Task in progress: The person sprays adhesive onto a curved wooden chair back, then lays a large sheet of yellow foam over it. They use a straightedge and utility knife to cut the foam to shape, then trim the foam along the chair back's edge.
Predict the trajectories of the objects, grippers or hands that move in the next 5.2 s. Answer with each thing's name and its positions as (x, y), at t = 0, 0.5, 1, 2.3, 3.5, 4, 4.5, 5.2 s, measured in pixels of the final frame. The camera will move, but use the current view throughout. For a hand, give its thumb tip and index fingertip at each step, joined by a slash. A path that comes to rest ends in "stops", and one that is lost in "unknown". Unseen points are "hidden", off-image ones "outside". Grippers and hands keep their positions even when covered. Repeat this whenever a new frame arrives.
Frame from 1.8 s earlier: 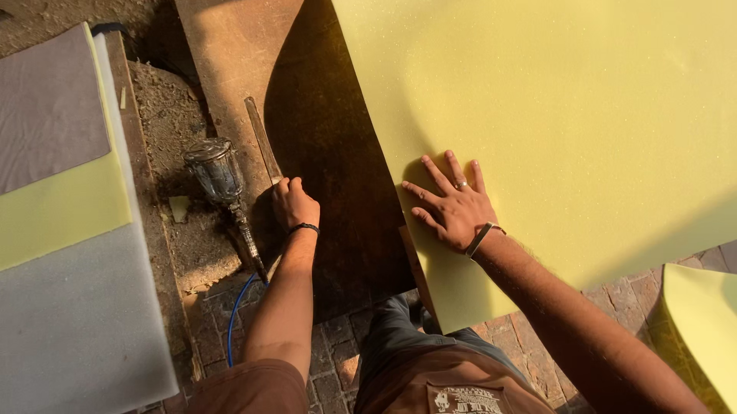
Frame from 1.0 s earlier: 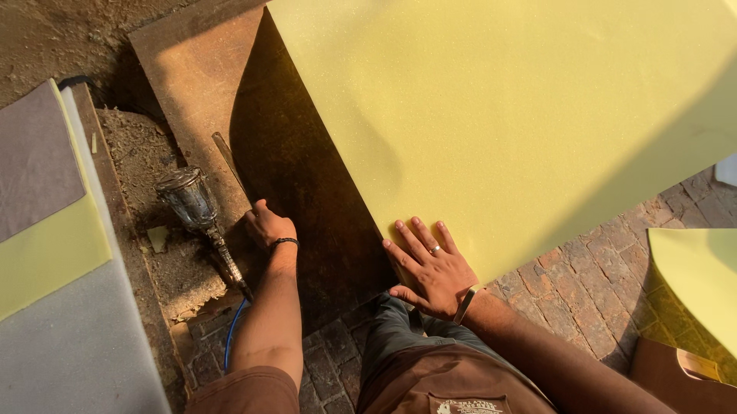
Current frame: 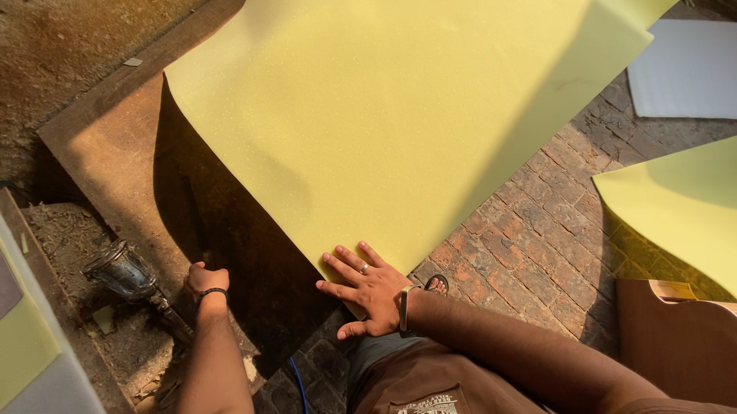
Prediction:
long metal cutting blade: (193, 219) (197, 235) (232, 141) outside outside outside outside outside
left hand: (219, 283)/(202, 274) (224, 286)/(207, 279) (295, 223)/(287, 221) (623, 55)/(610, 27) (610, 41)/(583, 18) (566, 6)/outside outside outside
right hand: (340, 346)/(318, 288) (345, 347)/(320, 292) (355, 272)/(347, 242) outside outside outside outside outside

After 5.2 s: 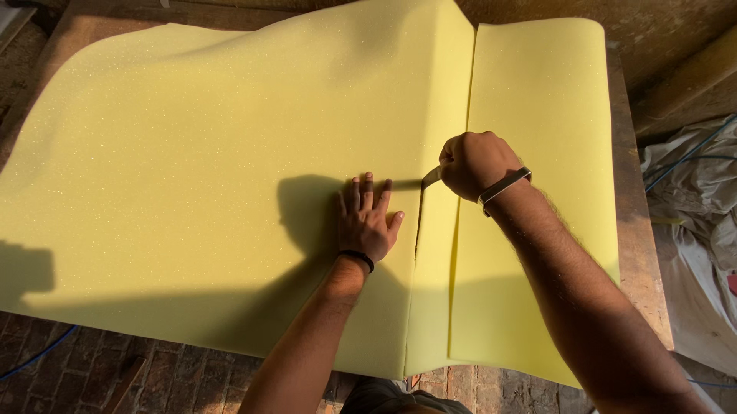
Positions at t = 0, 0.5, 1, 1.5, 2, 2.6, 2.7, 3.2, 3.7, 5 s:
long metal cutting blade: (433, 176) (438, 128) (427, 95) (433, 70) (439, 43) (438, 13) (437, 15) (439, 10) (493, 59) hidden
folded yellow foam offcut: (530, 201) (530, 201) (530, 201) (530, 201) (530, 201) (530, 201) (530, 201) (530, 201) (502, 172) (574, 230)
left hand: (399, 212)/(385, 180) (403, 158)/(384, 129) (402, 135)/(377, 108) (411, 102)/(381, 75) (408, 100)/(378, 75) (410, 100)/(381, 71) (411, 97)/(381, 69) (409, 96)/(380, 70) (407, 100)/(379, 74) (424, 219)/(402, 180)
right hand: (449, 168)/(449, 175) (446, 105)/(443, 116) (443, 68)/(441, 81) (449, 43)/(444, 51) (451, 10)/(446, 16) outside outside outside (529, 50)/(525, 52) (688, 281)/(696, 285)

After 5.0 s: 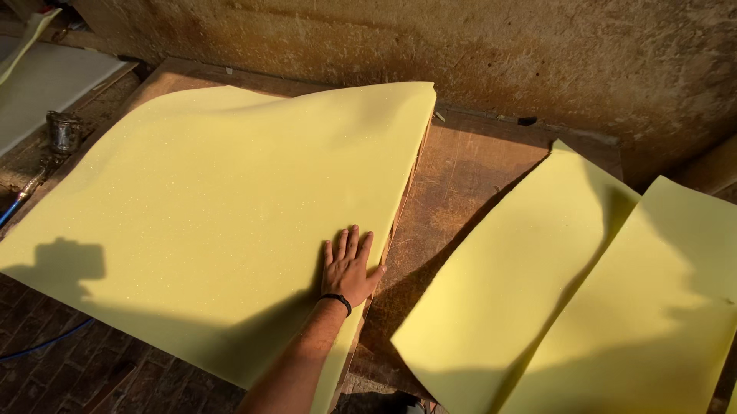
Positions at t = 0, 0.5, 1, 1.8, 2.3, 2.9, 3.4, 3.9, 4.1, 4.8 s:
large yellow foam sheet: (242, 219) (242, 219) (201, 247) (261, 226) (269, 237) (213, 316) outside outside outside outside
left hand: (383, 266)/(368, 228) (347, 342)/(340, 287) (325, 375)/(327, 321) outside/(239, 381) outside/(205, 413) outside outside outside outside outside
right hand: (661, 381)/(671, 389) (472, 349)/(469, 347) (472, 324)/(472, 322) (428, 212)/(417, 212) (426, 230)/(415, 228) (384, 286)/(379, 276) (151, 408)/(164, 406) outside outside outside

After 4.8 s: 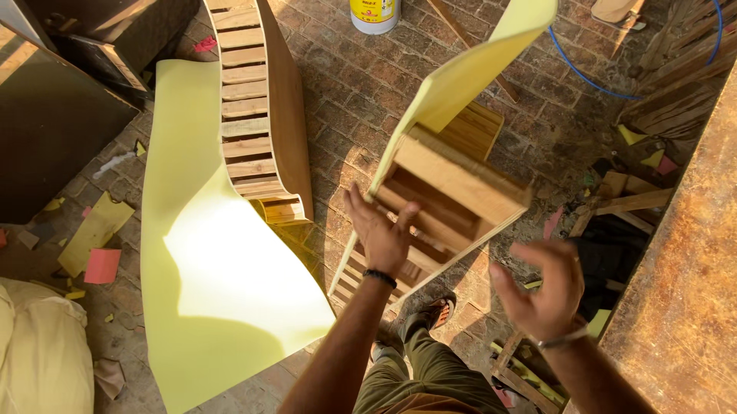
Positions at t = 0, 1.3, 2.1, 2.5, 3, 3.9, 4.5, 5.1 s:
long metal cutting blade: outside outside outside outside outside outside outside (531, 196)
large yellow foam sheet: (455, 86) (427, 206) (428, 144) (411, 126) (349, 106) (316, 121) stops
curved slatted wooden chair back: (432, 219) (311, 343) (330, 250) (337, 186) (374, 150) (392, 203) stops
left hand: (412, 200)/(348, 183) (276, 362)/(292, 345) (284, 275)/(298, 262) (276, 197)/(250, 200) (277, 146)/(268, 158) (472, 343)/(490, 332) (392, 315)/(396, 298) (426, 236)/(426, 228)
right hand: (486, 264)/(508, 244) (408, 198)/(410, 181) (397, 120)/(408, 107) (395, 97)/(412, 76) (424, 164)/(424, 159) outside outside (556, 262)/(555, 259)

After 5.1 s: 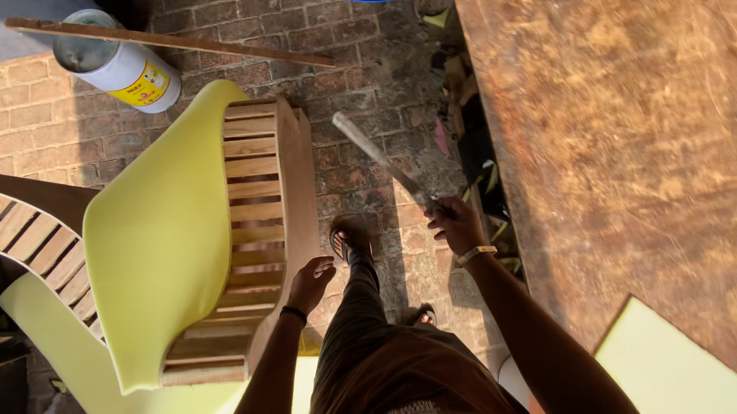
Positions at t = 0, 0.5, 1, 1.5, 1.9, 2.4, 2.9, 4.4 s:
long metal cutting blade: (386, 163) (293, 70) (275, 55) (284, 101) (281, 106) (277, 109) (275, 102) (249, 79)
large yellow foam sheet: (161, 236) (161, 236) (161, 236) (190, 243) (190, 243) (184, 244) (190, 247) (188, 253)
left hand: (332, 273)/(330, 263) (259, 195)/(257, 191) (227, 81)/(223, 84) (258, 98)/(258, 102) (251, 101)/(247, 106) (246, 103)/(247, 107) (248, 103)/(247, 106) (238, 101)/(236, 105)
right hand: (437, 215)/(435, 211) (348, 103)/(346, 98) (314, 66)/(314, 66) (316, 109)/(314, 108) (311, 116)/(309, 116) (305, 119)/(303, 120) (300, 112)/(296, 114) (279, 92)/(275, 97)

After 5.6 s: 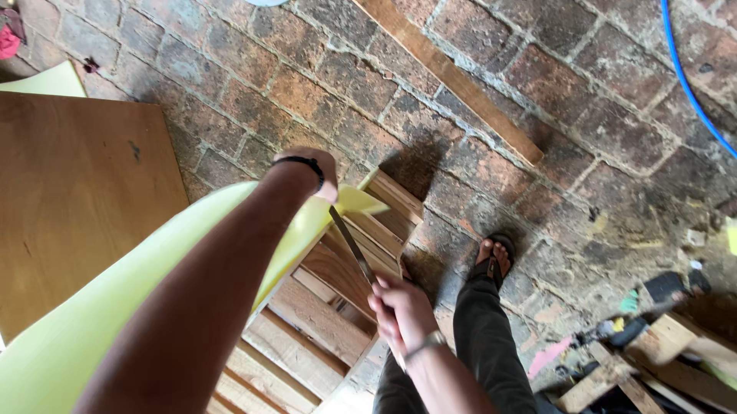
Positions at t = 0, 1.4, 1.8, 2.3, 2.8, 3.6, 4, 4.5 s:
long metal cutting blade: (355, 250) (328, 312) (335, 308) (330, 309) (290, 320) (250, 343) (240, 372) outside
large yellow foam sheet: (144, 293) (97, 333) (157, 344) outside outside outside outside outside
left hand: (335, 204)/(321, 187) (335, 190)/(318, 182) (249, 205)/(207, 191) (245, 274)/(238, 260) (247, 277)/(243, 264) (235, 264)/(236, 256) (194, 326)/(147, 290) (156, 370)/(140, 350)
right hand: (384, 296)/(373, 278) (348, 376)/(348, 339) (363, 389)/(364, 354) (353, 383)/(355, 350) (286, 392)/(283, 394) outside outside outside

